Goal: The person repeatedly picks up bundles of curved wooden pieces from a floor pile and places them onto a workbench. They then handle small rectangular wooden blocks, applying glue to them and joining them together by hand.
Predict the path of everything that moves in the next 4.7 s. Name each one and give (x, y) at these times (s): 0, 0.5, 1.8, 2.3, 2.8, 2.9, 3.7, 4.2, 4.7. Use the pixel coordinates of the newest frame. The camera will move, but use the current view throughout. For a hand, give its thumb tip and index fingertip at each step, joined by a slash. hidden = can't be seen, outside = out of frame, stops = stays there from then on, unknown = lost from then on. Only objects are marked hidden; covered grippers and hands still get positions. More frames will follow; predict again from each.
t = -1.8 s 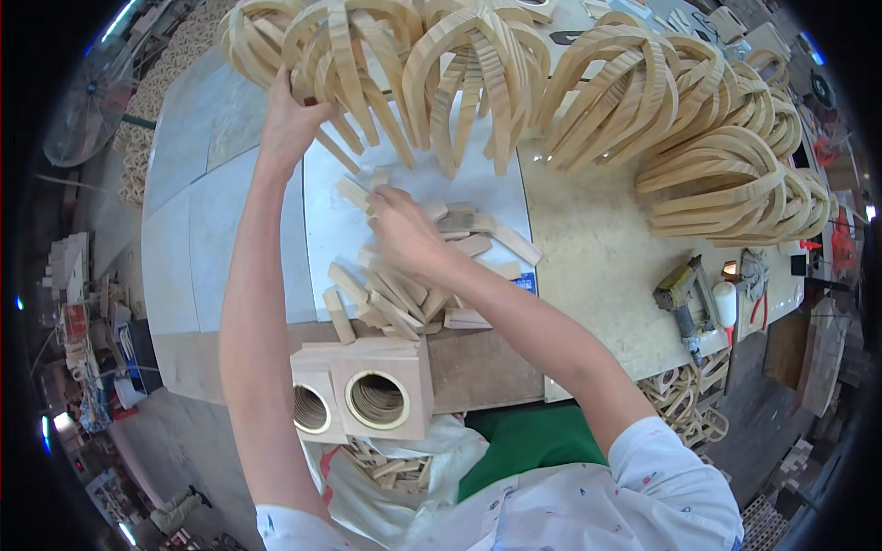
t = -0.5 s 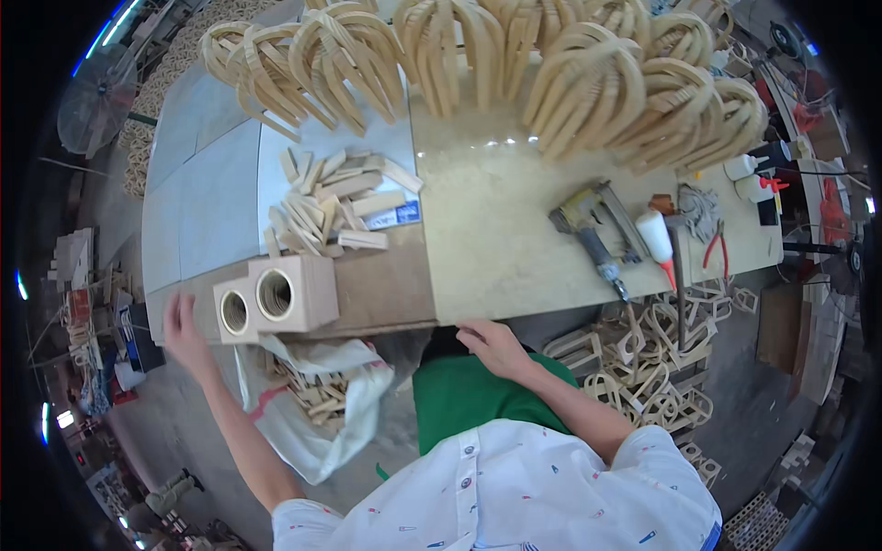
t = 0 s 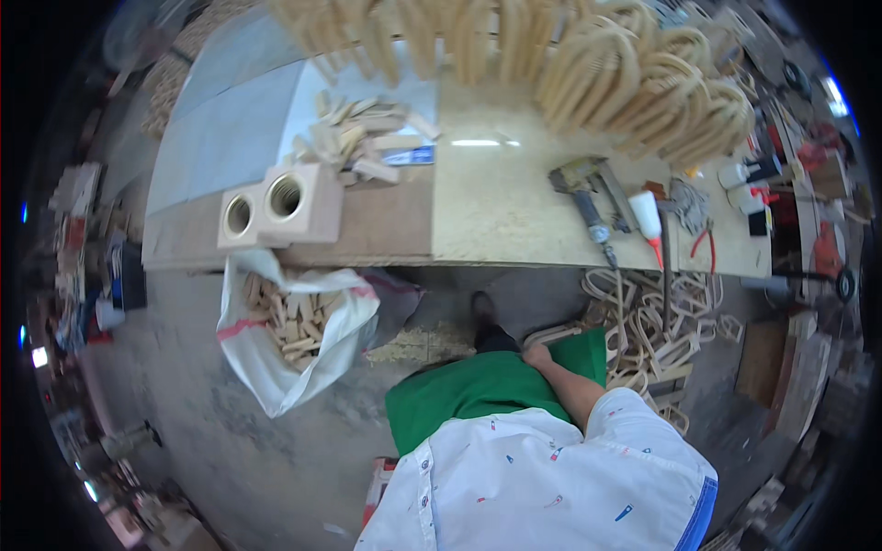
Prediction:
left hand: (406, 460)/(405, 463) (382, 506)/(380, 507) (206, 445)/(207, 447) (121, 359)/(122, 359) (148, 354)/(150, 356) (138, 329)/(139, 330) (127, 226)/(131, 223) (194, 166)/(200, 153) (248, 132)/(251, 116)
right hand: (523, 352)/(525, 351) (401, 372)/(403, 368) (194, 372)/(200, 372) (186, 364)/(192, 365) (134, 274)/(140, 272) (140, 279)/(145, 279) (152, 236)/(159, 238) (203, 197)/(212, 199) (237, 175)/(246, 176)

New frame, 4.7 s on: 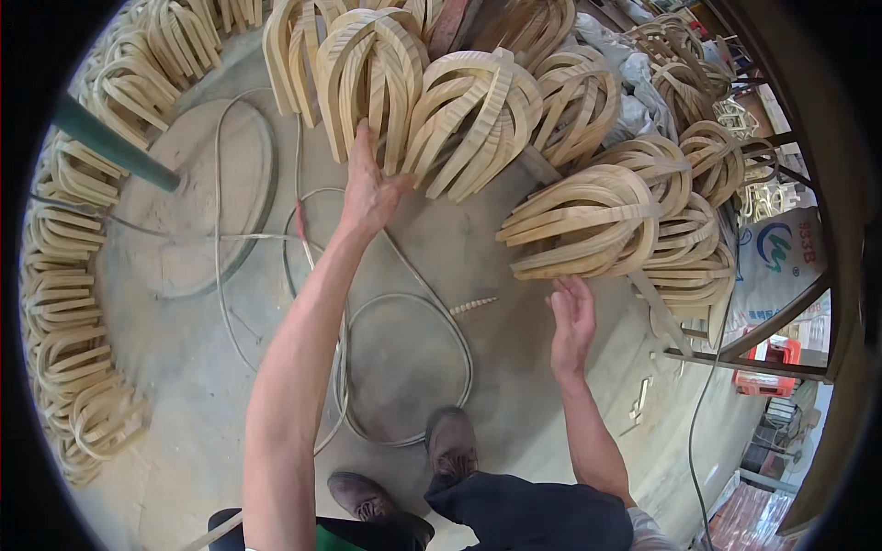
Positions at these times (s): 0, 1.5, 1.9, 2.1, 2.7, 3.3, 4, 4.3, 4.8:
bundle of curved wooden frames: (369, 83) (375, 102) (379, 96) (379, 99) (382, 96) (474, 424) hidden outside hidden
bundle of curved wooden frames: (473, 121) (499, 120) (502, 114) (500, 115) (532, 136) (633, 450) hidden hidden hidden
bundle of curved wooden frames: (583, 223) (570, 203) (570, 202) (569, 201) (593, 242) (643, 514) hidden hidden hidden
left hand: (407, 175)/(366, 122) (451, 182)/(419, 139) (451, 180)/(433, 140) (452, 179)/(436, 143) (458, 206)/(446, 163) (511, 512)/(495, 454) outside outside unknown
right hand: (559, 297)/(573, 277) (493, 193)/(515, 184) (488, 186)/(510, 177) (483, 187)/(503, 175) (512, 221)/(518, 212) (541, 502)/(560, 482) outside outside unknown

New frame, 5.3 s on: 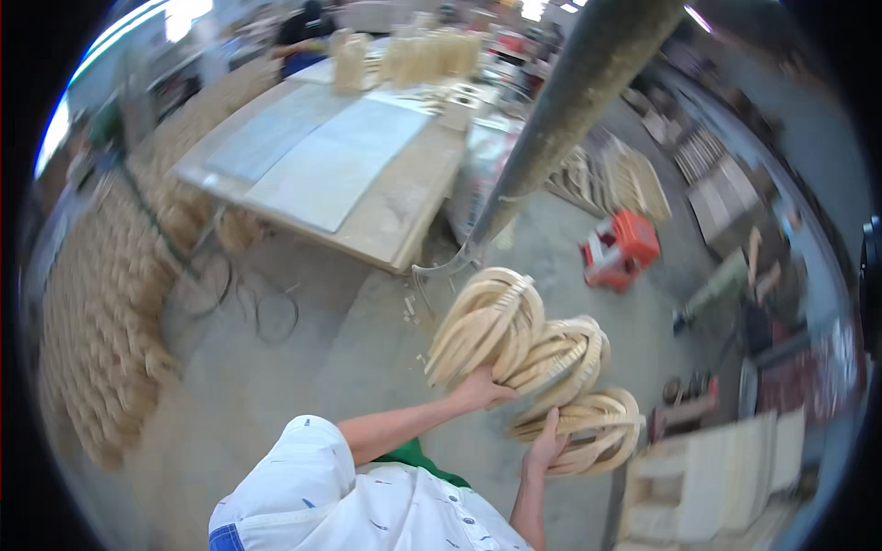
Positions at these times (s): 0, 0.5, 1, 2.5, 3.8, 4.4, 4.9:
bundle of curved wooden frames: (485, 325) (465, 318) (479, 250) (378, 76) (369, 85) stops
bundle of curved wooden frames: (562, 364) (539, 313) (525, 243) (410, 88) (398, 93) stops
bundle of curved wooden frames: (590, 431) (591, 348) (579, 265) (439, 113) (427, 107) (425, 108) (432, 107)
left hand: (517, 395)/(508, 364) (518, 355)/(489, 332) (520, 293)/(499, 284) (381, 102)/(381, 100) (362, 120)/(352, 125) (422, 118)/(405, 94) (429, 126)/(411, 106)
right hand: (555, 411)/(564, 406) (559, 347)/(553, 343) (545, 276)/(540, 276) (405, 114)/(409, 115) (401, 114)/(407, 111) (394, 121)/(402, 117) (428, 198)/(428, 194)

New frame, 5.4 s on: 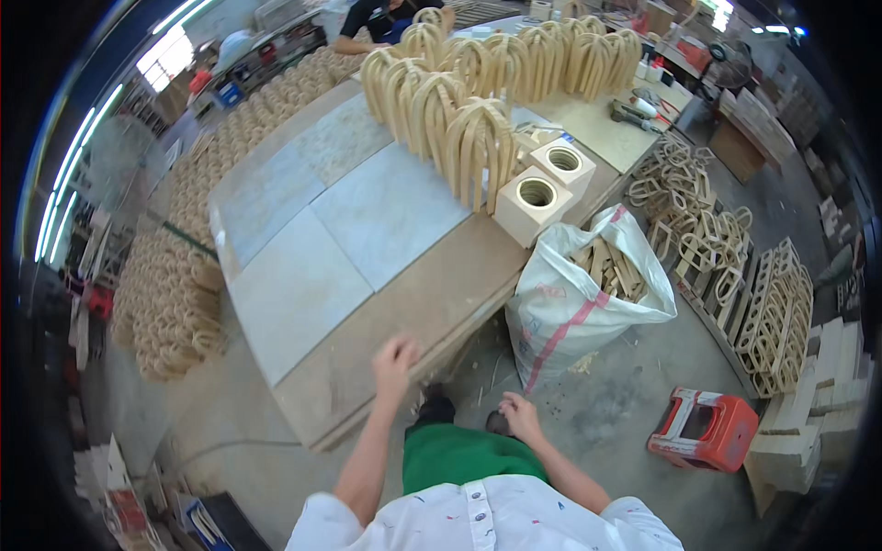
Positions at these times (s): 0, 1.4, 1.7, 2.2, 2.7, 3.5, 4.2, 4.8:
left hand: (409, 345)/(410, 340) outside outside (214, 507)/(217, 505) (202, 448)/(205, 443) (314, 334)/(315, 318) (368, 301)/(370, 283) (376, 298)/(383, 291)
right hand: (506, 406)/(506, 393) (370, 521)/(376, 515) (275, 471)/(280, 464) (254, 470)/(263, 463) (265, 439)/(279, 435) (373, 338)/(394, 340) (399, 318)/(422, 319) (403, 315)/(415, 313)

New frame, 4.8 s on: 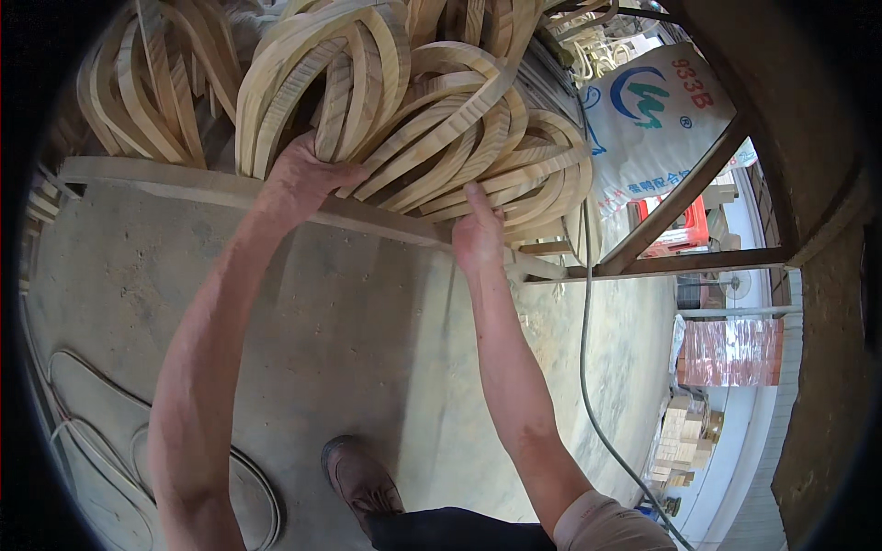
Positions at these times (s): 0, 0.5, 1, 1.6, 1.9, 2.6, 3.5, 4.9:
bundle of curved wooden frames: (324, 85) (323, 94) (340, 101) (224, 239) (225, 416) outside outside hidden
bundle of curved wooden frames: (448, 124) (442, 120) (475, 123) (590, 192) (549, 328) outside outside hidden
bundle of curved wooden frames: (535, 176) (531, 178) (559, 177) (650, 253) (647, 356) (520, 540) outside (821, 419)
left hand: (369, 167)/(365, 140) (365, 167)/(354, 136) (397, 147)/(387, 121) (480, 262)/(445, 118) (371, 433)/(343, 358) outside outside unknown
right hand: (470, 187)/(479, 172) (454, 190)/(464, 167) (485, 180)/(493, 168) (586, 244)/(598, 214) (539, 384)/(558, 347) outside/(449, 549) outside (803, 501)/(810, 470)

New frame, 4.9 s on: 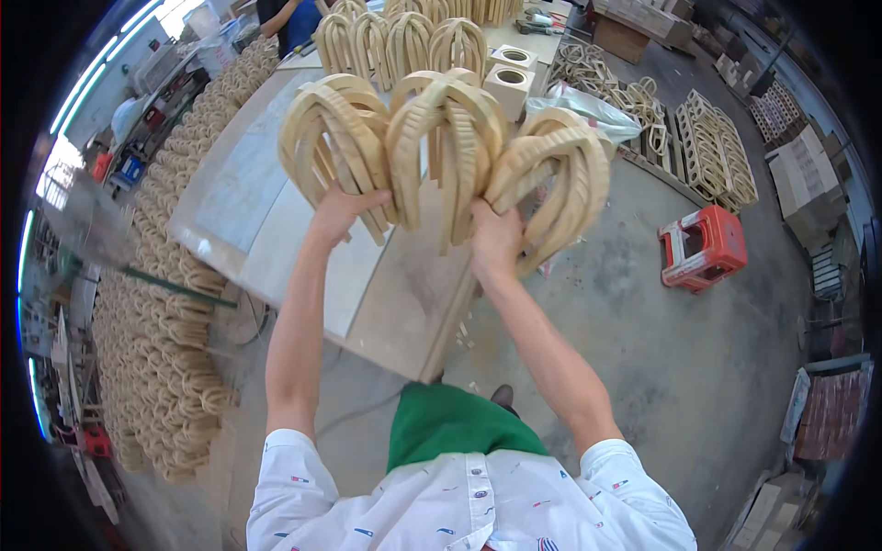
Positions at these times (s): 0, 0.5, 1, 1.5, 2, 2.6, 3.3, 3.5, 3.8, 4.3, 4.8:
bundle of curved wooden frames: (338, 145) (339, 73) (352, 66) (351, 68) (353, 77) (353, 77) hidden hidden hidden hidden hidden
bundle of curved wooden frames: (444, 145) (386, 73) (393, 74) (395, 77) (401, 80) (401, 80) hidden hidden hidden hidden hidden
bundle of curved wooden frames: (551, 179) (449, 91) (455, 94) (456, 95) (450, 94) (450, 94) (450, 94) (450, 94) (450, 94) (450, 94) hidden
left hand: (379, 198)/(373, 181) (352, 102)/(356, 94) (363, 100)/(366, 93) (360, 108)/(359, 98) (355, 167)/(356, 165) (403, 494)/(393, 486) outside outside outside (297, 485)/(299, 480) (327, 340)/(328, 332)
right hand: (477, 202)/(480, 193) (406, 105)/(410, 102) (412, 110)/(426, 103) (415, 118)/(430, 109) (390, 251)/(391, 250) (462, 432)/(451, 422) (244, 418)/(242, 371) (285, 408)/(294, 367) (314, 405)/(321, 378) (367, 355)/(379, 341) (415, 253)/(423, 250)

